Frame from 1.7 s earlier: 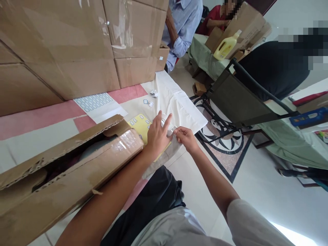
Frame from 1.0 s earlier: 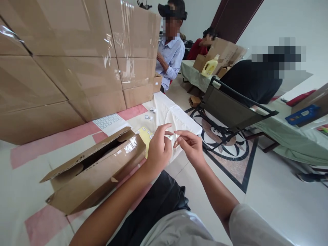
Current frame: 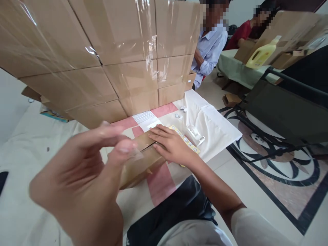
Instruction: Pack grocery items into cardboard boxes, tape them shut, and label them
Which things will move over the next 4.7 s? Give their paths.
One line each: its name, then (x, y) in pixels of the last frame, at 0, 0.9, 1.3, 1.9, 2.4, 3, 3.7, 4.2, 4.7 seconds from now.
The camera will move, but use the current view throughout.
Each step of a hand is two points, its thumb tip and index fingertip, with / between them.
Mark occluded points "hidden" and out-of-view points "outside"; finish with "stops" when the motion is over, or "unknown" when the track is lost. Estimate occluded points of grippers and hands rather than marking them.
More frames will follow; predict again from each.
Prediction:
long brown cardboard box: (142, 157) (142, 156) (142, 157) (142, 155) (140, 155) (139, 156) (138, 156) (145, 151) (117, 160)
short strip of clear tape: (132, 152) (145, 155) (147, 152) (146, 152) (145, 151) (146, 150) (147, 151) (147, 148) (128, 148)
left hand: (129, 136)/(124, 130) (144, 150)/(145, 153) (148, 150)/(145, 148) (147, 153)/(148, 147) (146, 149)/(140, 137) (148, 146)/(142, 140) (152, 157)/(147, 134) (147, 147)/(147, 130) (187, 175)/(183, 155)
right hand: (155, 146)/(148, 135) (155, 146)/(148, 136) (154, 146)/(147, 137) (155, 146)/(148, 137) (155, 146)/(149, 138) (155, 146)/(149, 137) (156, 145)/(149, 138) (178, 135)/(173, 132) (190, 138)/(186, 136)

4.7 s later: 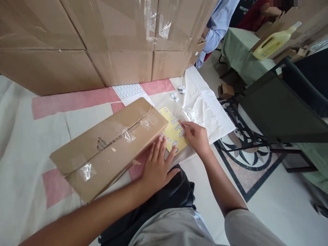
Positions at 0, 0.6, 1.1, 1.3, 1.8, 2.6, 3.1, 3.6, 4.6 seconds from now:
small white blue-bordered label: hidden hidden hidden hidden (181, 128) (171, 143) (166, 146) (167, 144) (164, 145)
left hand: (177, 166)/(175, 145) (173, 163)/(174, 146) (173, 163)/(174, 147) (173, 163)/(174, 147) (174, 163)/(174, 148) (167, 144)/(169, 146) (166, 145)/(165, 154) (161, 143)/(160, 148) (164, 143)/(164, 148)
right hand: (187, 127)/(181, 124) (181, 128)/(174, 124) (180, 127)/(177, 127) (183, 128)/(176, 124) (184, 128)/(180, 129) (175, 142)/(168, 131) (170, 147)/(165, 136) (170, 146)/(169, 145) (168, 148)/(166, 149)

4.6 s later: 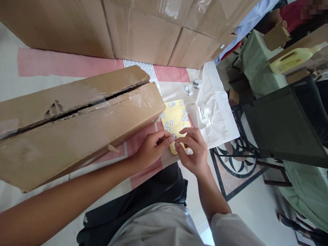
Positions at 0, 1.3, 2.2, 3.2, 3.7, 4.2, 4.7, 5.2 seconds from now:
right hand: (178, 144)/(176, 144) (179, 140)/(176, 143) (181, 137)/(179, 141) (181, 136)/(181, 141) (182, 135)/(182, 141) (183, 134)/(182, 139) stops

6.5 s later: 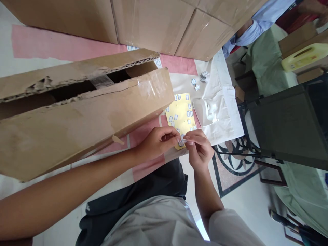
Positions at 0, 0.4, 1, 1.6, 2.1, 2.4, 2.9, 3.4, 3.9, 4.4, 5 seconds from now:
small white blue-bordered label: (182, 139) (182, 139) (183, 137) (186, 135) (181, 136) (181, 135) (182, 135) (194, 129) stops
left hand: (182, 138)/(179, 143) (181, 137)/(178, 142) (181, 137)/(178, 142) (180, 136)/(177, 142) (182, 135)/(178, 142) (181, 135)/(177, 141) (181, 135)/(177, 141) (180, 134)/(178, 139) (180, 134)/(179, 141) (179, 133)/(172, 139) (177, 123)/(171, 126)
right hand: (188, 141)/(185, 139) (181, 143)/(181, 141) (186, 137)/(185, 141) (191, 131)/(189, 136) (184, 136)/(182, 138) (184, 135)/(182, 137) (185, 134)/(182, 137) (201, 127)/(196, 134) (197, 128)/(193, 131) (197, 126)/(193, 131) (199, 130)/(195, 134)

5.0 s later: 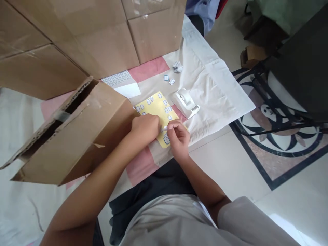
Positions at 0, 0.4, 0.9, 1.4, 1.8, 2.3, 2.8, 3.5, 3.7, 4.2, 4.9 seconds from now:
small white blue-bordered label: (165, 128) (166, 128) (168, 127) (167, 127) (168, 127) (168, 127) (168, 128) (168, 129) stops
left hand: (157, 125)/(155, 129) (159, 124)/(155, 129) (156, 119)/(154, 121) (159, 122)/(157, 125) (161, 120)/(159, 115) (160, 116)/(160, 118) (162, 116)/(162, 120) (163, 124)/(161, 130) (163, 124)/(162, 129) (169, 119)/(168, 122) (161, 113)/(164, 116)
right hand: (169, 126)/(168, 131) (171, 126)/(170, 131) (172, 126)/(171, 131) (171, 127)/(170, 131) (171, 127)/(170, 131) (173, 127)/(172, 131) (172, 128)/(170, 131) (171, 128)/(170, 132) (172, 128)/(171, 132) stops

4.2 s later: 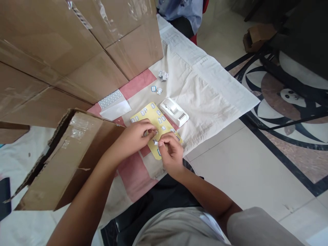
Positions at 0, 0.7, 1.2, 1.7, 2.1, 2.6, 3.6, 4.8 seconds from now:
long brown cardboard box: (69, 159) (69, 159) (69, 159) (69, 159) (69, 159) (69, 159) (84, 149) (75, 169)
small white blue-bordered label: (156, 143) (156, 144) (156, 144) (156, 144) (155, 144) (155, 144) (156, 143) (119, 141)
left hand: (156, 132)/(157, 135) (146, 128)/(152, 130) (143, 125)/(147, 134) (142, 123)/(140, 137) (143, 122)/(146, 128) (146, 123)/(146, 131) (105, 139)/(61, 117) (91, 178)/(76, 152)
right hand: (161, 141)/(160, 147) (159, 142)/(158, 146) (160, 142)/(158, 146) (159, 143)/(158, 146) (159, 143)/(157, 146) (159, 143)/(157, 146) (160, 141)/(156, 142) (118, 140)/(118, 141)

